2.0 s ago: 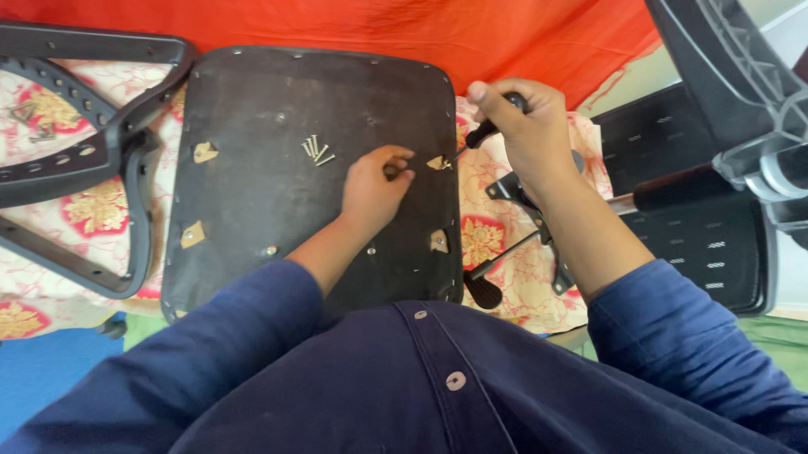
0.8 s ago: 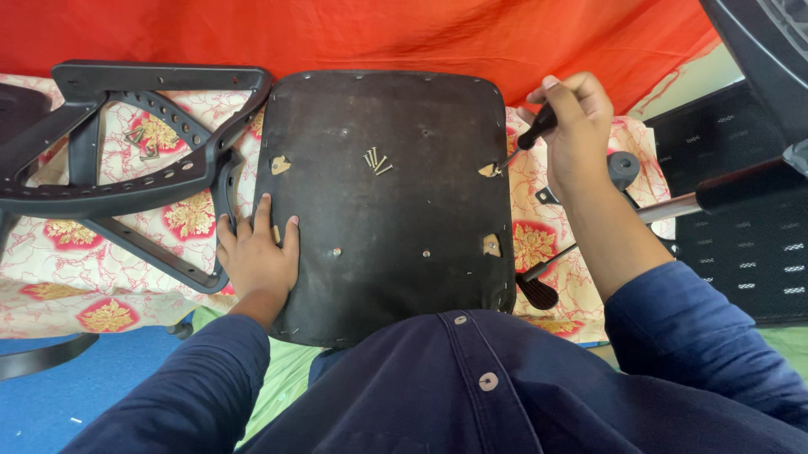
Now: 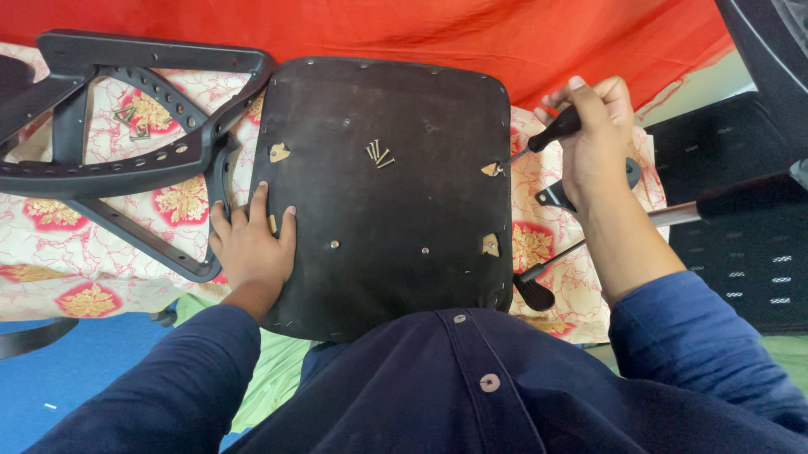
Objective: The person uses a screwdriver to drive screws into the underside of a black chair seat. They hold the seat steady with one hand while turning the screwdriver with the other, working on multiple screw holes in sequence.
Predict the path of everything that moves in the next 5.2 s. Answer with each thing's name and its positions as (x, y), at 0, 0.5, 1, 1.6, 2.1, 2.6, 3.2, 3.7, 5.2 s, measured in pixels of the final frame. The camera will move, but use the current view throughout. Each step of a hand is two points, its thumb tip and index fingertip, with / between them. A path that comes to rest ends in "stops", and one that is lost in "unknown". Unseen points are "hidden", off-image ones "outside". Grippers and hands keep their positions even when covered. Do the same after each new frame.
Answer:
right hand: (580, 81)/(586, 99) (579, 83)/(565, 92) (600, 80)/(563, 93) (599, 78)/(578, 89) (556, 82)/(563, 101) (571, 83)/(564, 94) (583, 82)/(563, 82) (573, 79)/(568, 91) (591, 82)/(562, 85)

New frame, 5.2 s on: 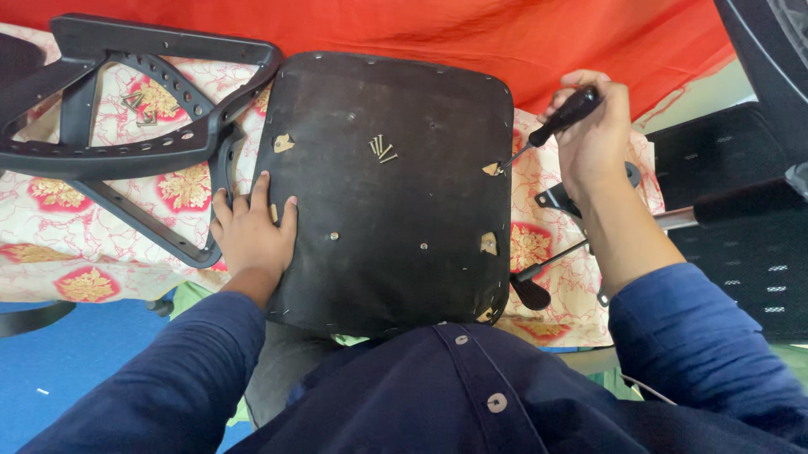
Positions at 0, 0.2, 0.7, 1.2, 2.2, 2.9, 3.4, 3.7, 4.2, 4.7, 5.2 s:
black-handled screwdriver: (549, 129) (538, 133) (560, 141) (570, 151) (572, 153) (563, 151) (558, 154) (560, 160) (569, 155) (570, 161) (557, 149)
small metal screw: (500, 169) (499, 172) (509, 172) (517, 174) (517, 177) (518, 176) (516, 184) (523, 189) (524, 185) (524, 188) (518, 182)
left hand: (293, 202)/(262, 173) (293, 203)/(262, 174) (305, 208)/(273, 179) (318, 215)/(285, 184) (317, 220)/(281, 187) (317, 223)/(282, 191) (319, 227)/(280, 194) (337, 230)/(288, 191) (342, 240)/(286, 191) (337, 237)/(282, 185) (331, 233)/(273, 180)
right hand: (603, 81)/(574, 83) (576, 86)/(566, 88) (610, 91)/(595, 100) (612, 108)/(613, 124) (632, 102)/(607, 117) (611, 94)/(606, 114) (599, 111)/(588, 118) (586, 111)/(588, 125) (618, 117)/(598, 115) (605, 109)/(605, 123) (602, 105)/(580, 111)

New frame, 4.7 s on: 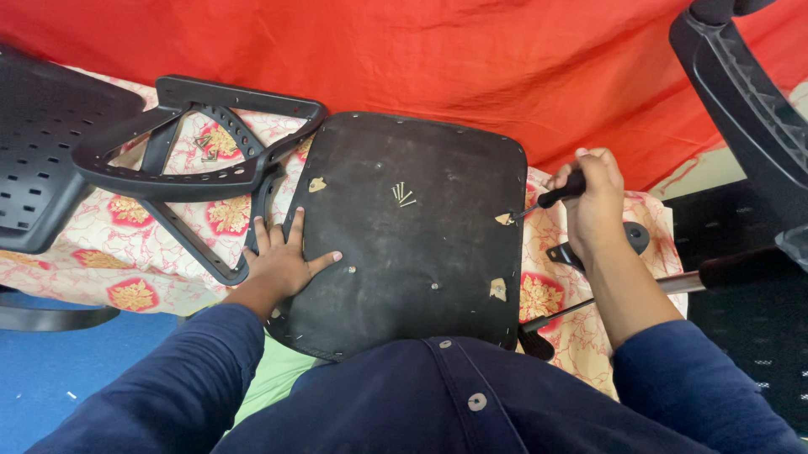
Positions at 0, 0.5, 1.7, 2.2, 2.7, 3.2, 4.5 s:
black-handled screwdriver: (553, 195) (539, 184) (543, 190) (549, 192) (543, 192) (548, 189) (546, 195)
right hand: (582, 150)/(584, 162) (577, 146)/(558, 151) (589, 146)/(568, 155) (599, 136)/(584, 150) (576, 148)/(576, 157) (598, 149)/(573, 154) (581, 147)/(584, 155)

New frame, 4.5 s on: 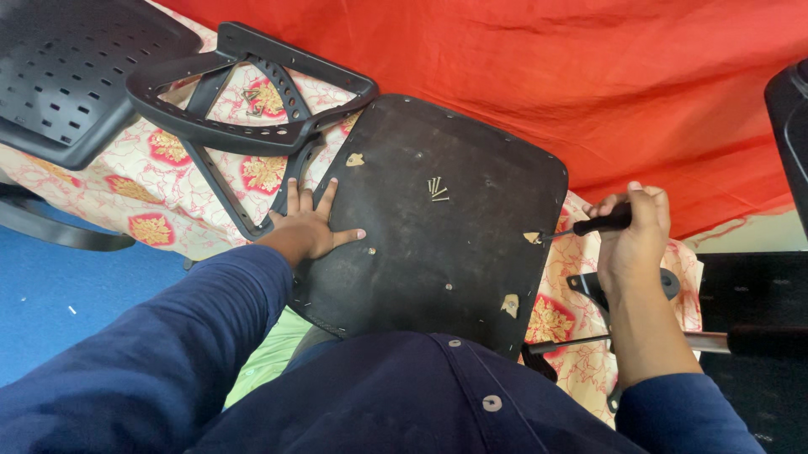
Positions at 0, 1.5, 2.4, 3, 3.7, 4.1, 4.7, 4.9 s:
right hand: (637, 185)/(637, 194) (617, 173)/(617, 191) (629, 180)/(609, 182) (626, 180)/(626, 189) (622, 181)/(621, 191) (631, 184)/(606, 181) (639, 190)/(631, 193) (636, 190)/(615, 186)

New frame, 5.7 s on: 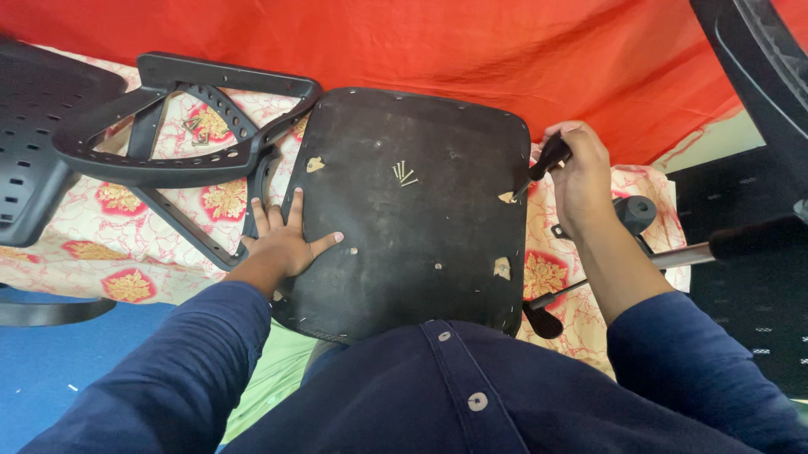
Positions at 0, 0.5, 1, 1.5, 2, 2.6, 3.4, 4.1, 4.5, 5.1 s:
right hand: (569, 130)/(555, 129) (577, 131)/(554, 125) (564, 122)/(569, 134) (561, 128)/(565, 133) (569, 126)/(560, 129) (585, 125)/(560, 125) (588, 127)/(567, 128) (588, 131)/(563, 126) (569, 132)/(567, 139) (576, 123)/(571, 131)

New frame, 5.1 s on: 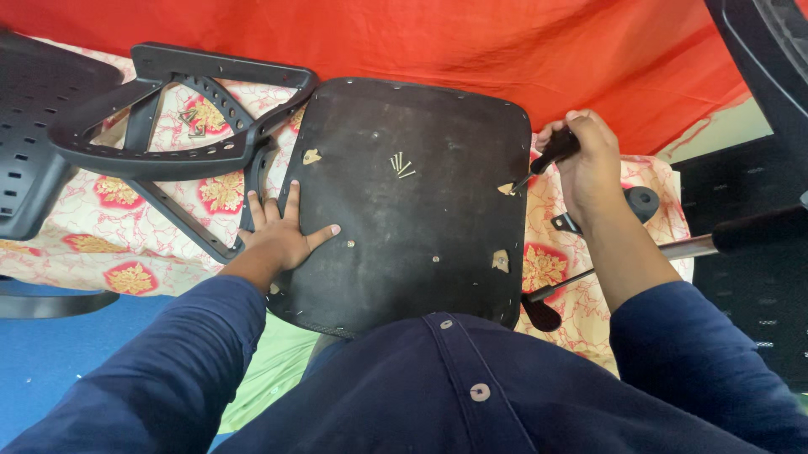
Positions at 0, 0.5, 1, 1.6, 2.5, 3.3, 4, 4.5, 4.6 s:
right hand: (575, 115)/(570, 123) (582, 101)/(560, 114) (547, 107)/(557, 118) (566, 103)/(571, 109) (581, 100)/(586, 113) (604, 105)/(577, 111) (593, 105)/(566, 108) (585, 106)/(598, 112) (593, 101)/(594, 112)

